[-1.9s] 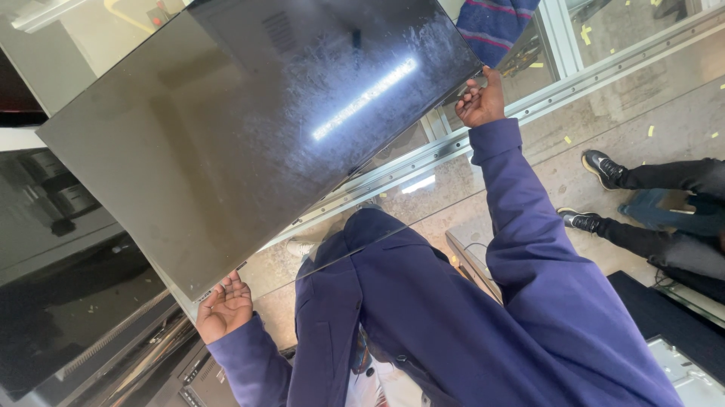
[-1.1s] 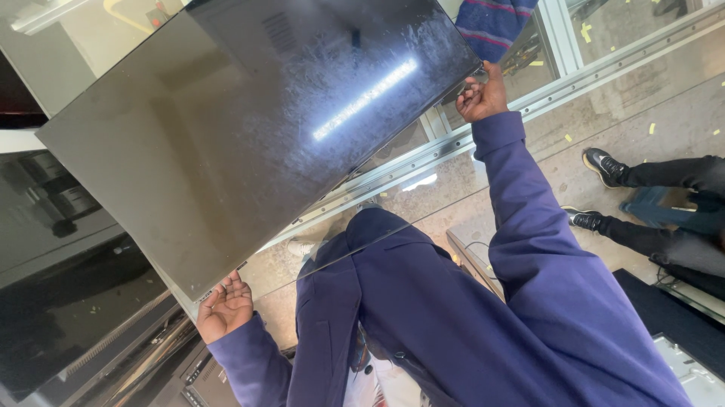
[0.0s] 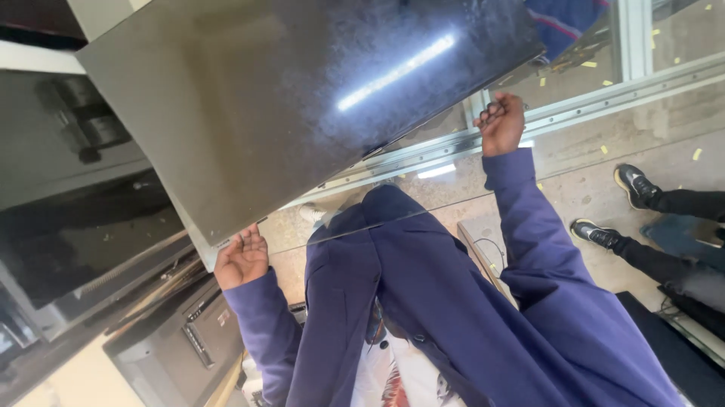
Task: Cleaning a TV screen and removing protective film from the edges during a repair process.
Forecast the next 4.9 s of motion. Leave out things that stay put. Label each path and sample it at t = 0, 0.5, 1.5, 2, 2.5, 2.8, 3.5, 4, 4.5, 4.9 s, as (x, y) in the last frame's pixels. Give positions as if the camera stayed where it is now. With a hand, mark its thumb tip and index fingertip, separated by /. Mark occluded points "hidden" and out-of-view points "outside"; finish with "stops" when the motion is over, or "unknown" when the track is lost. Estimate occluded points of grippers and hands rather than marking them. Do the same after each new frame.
flat-screen TV panel: (297, 81) (304, 86) (308, 90) (302, 87) (305, 80) (302, 87) (358, 67) (363, 63) (357, 67) (356, 66)
left hand: (235, 246)/(237, 241) (242, 247)/(240, 237) (241, 248)/(240, 237) (235, 249)/(234, 235) (224, 245)/(225, 235) (210, 244)/(207, 234) (194, 239)/(194, 233) (191, 244)/(192, 237) stops
right hand: (504, 92)/(493, 95) (404, 149)/(404, 146) (423, 142)/(400, 143) (445, 128)/(428, 123) (528, 66)/(533, 60) (529, 91)/(525, 94) (538, 147)/(532, 131) (543, 143)/(534, 126) stops

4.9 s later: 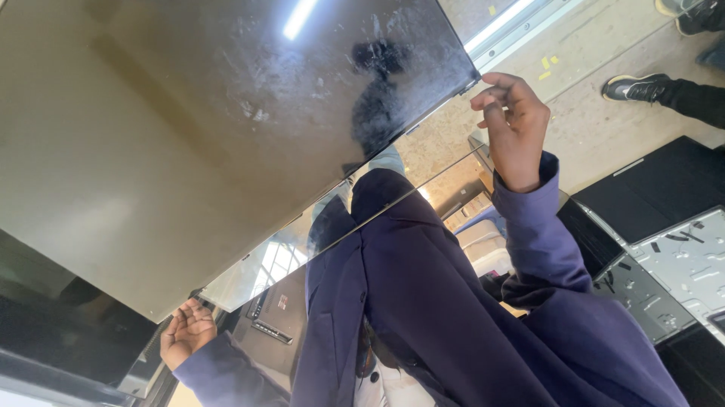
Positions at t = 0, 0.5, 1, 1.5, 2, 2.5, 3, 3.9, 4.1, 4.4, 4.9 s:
flat-screen TV panel: (210, 107) (251, 103) (174, 99) stops
left hand: (176, 323)/(176, 315) (189, 308)/(185, 301) (203, 292)/(197, 281) (199, 298)/(190, 283) (183, 311)/(183, 289) (196, 326)/(195, 305) (241, 363)/(235, 354) outside outside/(377, 404) (382, 377)/(385, 371) (371, 386)/(374, 380)
right hand: (493, 104)/(482, 81) (446, 135)/(441, 124) (221, 281)/(207, 281) (179, 295)/(150, 297) (176, 293)/(151, 292) (173, 299)/(151, 298) (222, 371)/(224, 365) outside outside outside outside

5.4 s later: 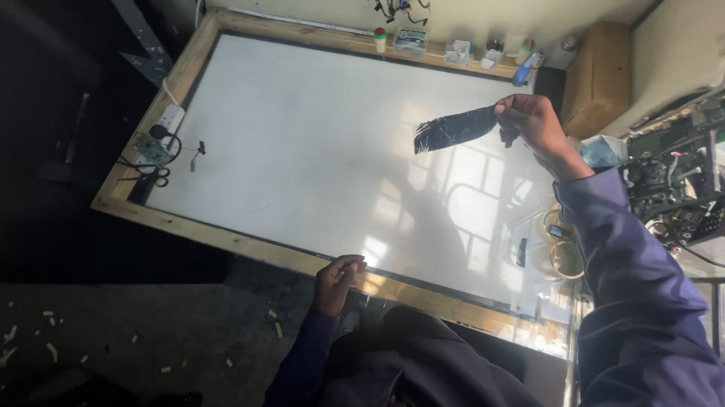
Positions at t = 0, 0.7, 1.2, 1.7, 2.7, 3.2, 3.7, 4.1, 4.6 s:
thin dark plastic strip: (459, 128) (230, 322) outside outside outside outside outside outside outside
left hand: (353, 266)/(362, 261) (179, 347)/(182, 339) outside outside outside outside outside outside outside
right hand: (495, 109)/(496, 119) (275, 306)/(278, 311) outside outside outside outside outside outside outside

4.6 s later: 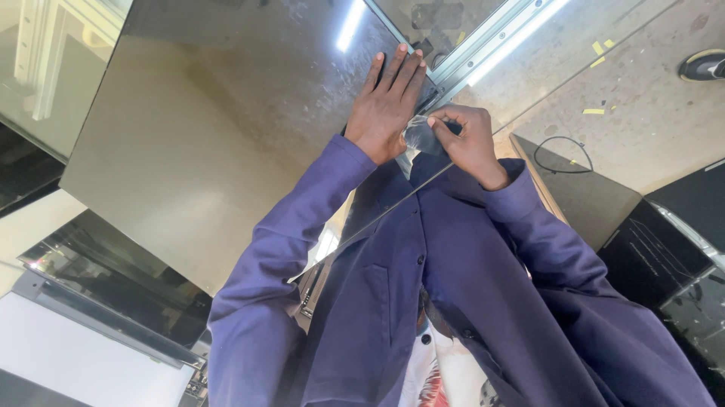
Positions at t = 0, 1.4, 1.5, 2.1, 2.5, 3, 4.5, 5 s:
thin dark plastic strip: (425, 142) (441, 146) (441, 145) (439, 144) (437, 144) (444, 129) (458, 104) (443, 83)
right hand: (428, 116)/(427, 124) (434, 117)/(435, 114) (434, 115)/(435, 116) (435, 112)/(431, 114) (434, 112)/(432, 114) (445, 101)/(442, 105) (443, 88)/(448, 92) (418, 74)/(421, 76)

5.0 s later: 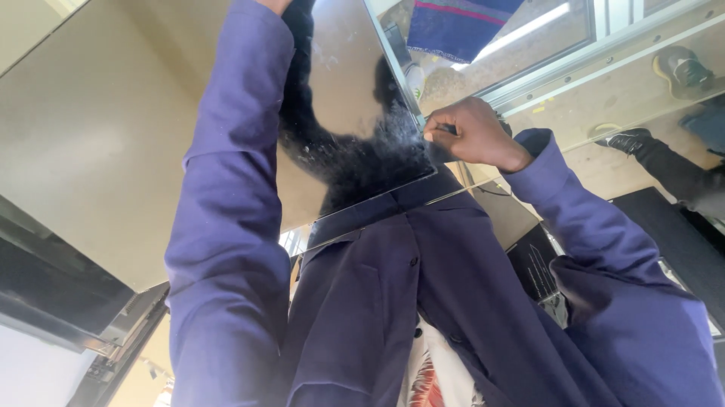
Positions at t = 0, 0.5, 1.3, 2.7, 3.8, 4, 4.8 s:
flat-screen TV panel: hidden hidden (181, 127) (176, 145) (172, 144) stops
thin dark plastic strip: (447, 149) (410, 50) (408, 33) outside outside outside outside
right hand: (427, 133)/(429, 136) (386, 30)/(388, 37) (376, 23)/(399, 40) outside outside outside outside

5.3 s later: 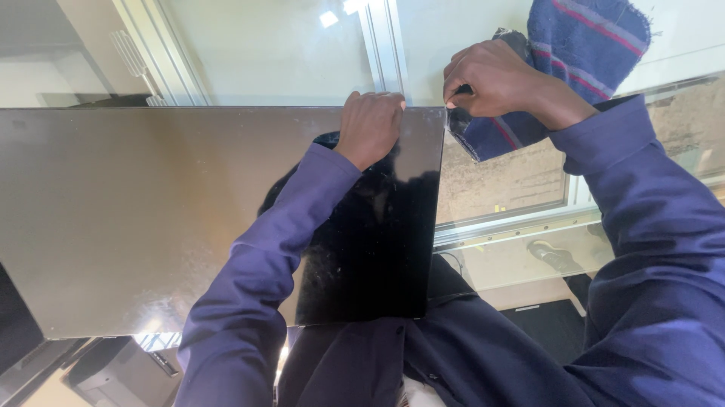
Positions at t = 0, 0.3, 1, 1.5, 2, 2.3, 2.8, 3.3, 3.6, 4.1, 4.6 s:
flat-screen TV panel: (217, 217) (219, 217) (218, 216) (219, 217) (220, 219) (218, 220) (219, 215) (224, 210) (211, 208) (234, 222) (234, 222)
thin dark plastic strip: (467, 113) (467, 112) (470, 116) (467, 113) (464, 111) (463, 110) (445, 90) (406, 85) (351, 74) (353, 63) (353, 63)
left hand: (393, 102)/(387, 123) (395, 102)/(388, 123) (400, 103)/(389, 126) (399, 104)/(389, 129) (395, 107)/(395, 126) (394, 106)/(391, 127) (392, 108)/(389, 121) (324, 98)/(305, 128) (313, 99)/(307, 120) (202, 234)/(177, 201) (80, 330)/(53, 314)
right hand: (459, 91)/(450, 107) (459, 92)/(451, 109) (453, 107)/(456, 109) (449, 99)/(447, 111) (449, 97)/(445, 112) (439, 99)/(441, 109) (419, 97)/(420, 105) (376, 101)/(378, 110) (318, 104)/(328, 104) (397, 186)/(396, 147) (465, 307)/(468, 290)

